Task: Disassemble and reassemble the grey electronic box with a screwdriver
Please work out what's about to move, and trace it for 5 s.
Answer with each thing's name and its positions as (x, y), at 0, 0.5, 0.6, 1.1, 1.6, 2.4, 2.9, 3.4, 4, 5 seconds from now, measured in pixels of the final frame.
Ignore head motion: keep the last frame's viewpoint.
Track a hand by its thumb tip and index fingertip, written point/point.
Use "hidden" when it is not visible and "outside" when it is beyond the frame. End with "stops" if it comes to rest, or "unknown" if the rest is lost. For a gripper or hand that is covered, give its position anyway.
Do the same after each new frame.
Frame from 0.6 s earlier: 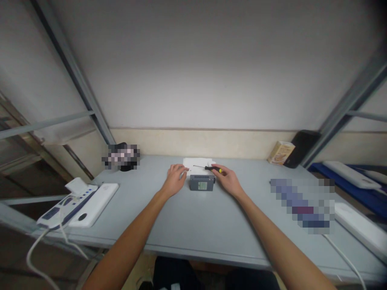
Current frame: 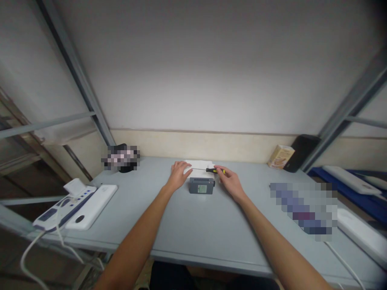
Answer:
black and yellow screwdriver: (210, 170) (209, 172) (209, 172) (210, 171) (210, 171) (213, 168) (234, 164) (231, 168) (227, 169) (226, 166)
left hand: (192, 170)/(192, 166) (192, 172)/(192, 172) (192, 172)/(192, 172) (191, 171)/(193, 171) (190, 169)/(193, 170) (194, 169)/(196, 168) (203, 175)/(206, 175) (210, 185)/(212, 179) (210, 185)/(213, 182) (211, 185)/(213, 185)
right hand: (218, 168)/(214, 167) (217, 168)/(213, 168) (218, 168)/(214, 168) (218, 168)/(214, 168) (218, 167)/(214, 167) (222, 164)/(219, 163) (251, 155)/(242, 157) (244, 156)/(238, 161) (236, 158)/(231, 155) (233, 152)/(230, 156)

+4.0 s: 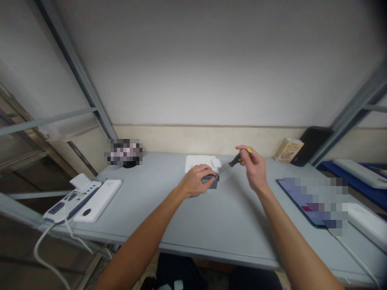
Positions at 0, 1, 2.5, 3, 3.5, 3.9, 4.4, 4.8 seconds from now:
black and yellow screwdriver: (232, 164) (230, 161) (210, 163) (211, 162) (212, 161) (212, 161) (215, 160) (217, 158)
left hand: (214, 179)/(218, 177) (215, 179)/(217, 180) (192, 168)/(194, 165) (193, 167)/(194, 167) (194, 166)/(194, 167) (195, 166)/(195, 167) (196, 165)/(196, 167) (195, 161)/(198, 164)
right hand: (242, 151)/(236, 149) (238, 146)/(234, 150) (219, 159)/(217, 158) (222, 157)/(218, 157) (223, 156)/(219, 156) (224, 156)/(220, 156) (226, 153)/(222, 155) (230, 151)/(225, 152)

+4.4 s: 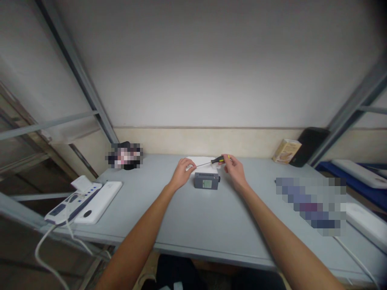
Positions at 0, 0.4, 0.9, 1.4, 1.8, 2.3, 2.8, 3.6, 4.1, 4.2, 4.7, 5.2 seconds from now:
grey electronic box: (207, 181) (207, 181) (207, 181) (207, 181) (207, 181) (207, 181) (207, 181) (210, 181) (212, 181) (213, 181) (212, 181) (212, 188)
black and yellow screwdriver: (213, 161) (215, 159) (221, 158) (216, 163) (213, 164) (208, 163) (211, 162) (222, 159) (225, 159) stops
left hand: (195, 166)/(195, 167) (194, 162)/(197, 165) (195, 170)/(199, 170) (198, 175)/(202, 171) (197, 177)/(202, 171) (196, 178)/(202, 172) (197, 177)/(203, 173) (201, 178)/(205, 175) (206, 180)/(207, 180) (206, 180)/(206, 181) (206, 177)/(204, 176) (205, 180)/(204, 181)
right hand: (224, 154)/(220, 156) (228, 152)/(224, 153) (235, 148)/(229, 148) (227, 151)/(222, 152) (223, 153)/(220, 153) (218, 156)/(215, 145) (215, 156)/(219, 148) (230, 153)/(232, 155) (233, 153)/(234, 155) stops

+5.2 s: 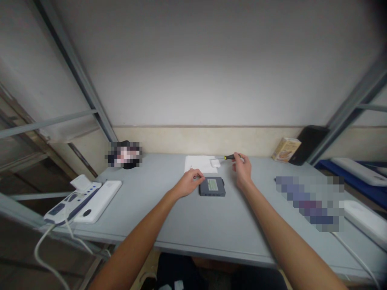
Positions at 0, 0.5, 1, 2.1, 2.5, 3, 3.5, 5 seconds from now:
black and yellow screwdriver: (227, 158) (228, 157) (228, 157) (212, 160) (207, 165) (207, 163) stops
left hand: (205, 178)/(204, 180) (207, 201)/(211, 181) (207, 187)/(207, 178) (190, 160)/(197, 169) (184, 161)/(188, 165) (189, 167)/(190, 164) stops
right hand: (234, 151)/(236, 154) (235, 151)/(236, 154) (235, 151)/(236, 154) (218, 159)/(223, 159) (212, 165)/(217, 162) (214, 162)/(218, 161) stops

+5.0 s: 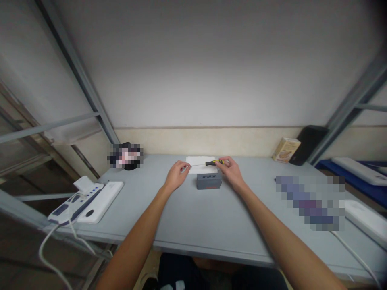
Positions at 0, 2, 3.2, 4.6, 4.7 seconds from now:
black and yellow screwdriver: (209, 164) hidden (230, 161) (208, 164) (207, 164)
left hand: (189, 167)/(191, 168) (205, 180)/(206, 174) (206, 180)/(206, 174) (179, 160)/(185, 166) (182, 162)/(186, 166)

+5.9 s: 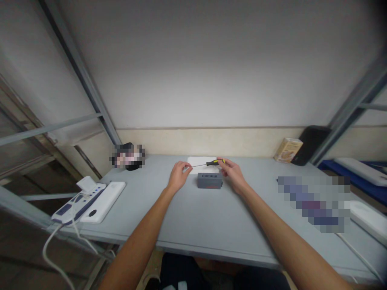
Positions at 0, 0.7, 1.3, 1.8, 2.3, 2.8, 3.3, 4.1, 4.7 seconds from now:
black and yellow screwdriver: (209, 164) (210, 165) (222, 158) (221, 160) (218, 161) (214, 162) (204, 157) (208, 156) (212, 158)
left hand: (192, 168)/(192, 168) (194, 171)/(195, 171) (193, 165)/(197, 168) (198, 173)/(201, 174) (201, 174)/(202, 174) stops
right hand: (219, 160)/(216, 159) (219, 159)/(216, 158) (234, 151)/(229, 151) (234, 150)/(229, 150) (228, 152)/(225, 151) (223, 154)/(220, 147) (209, 149)/(206, 140) (214, 151)/(213, 139) (216, 150)/(219, 143)

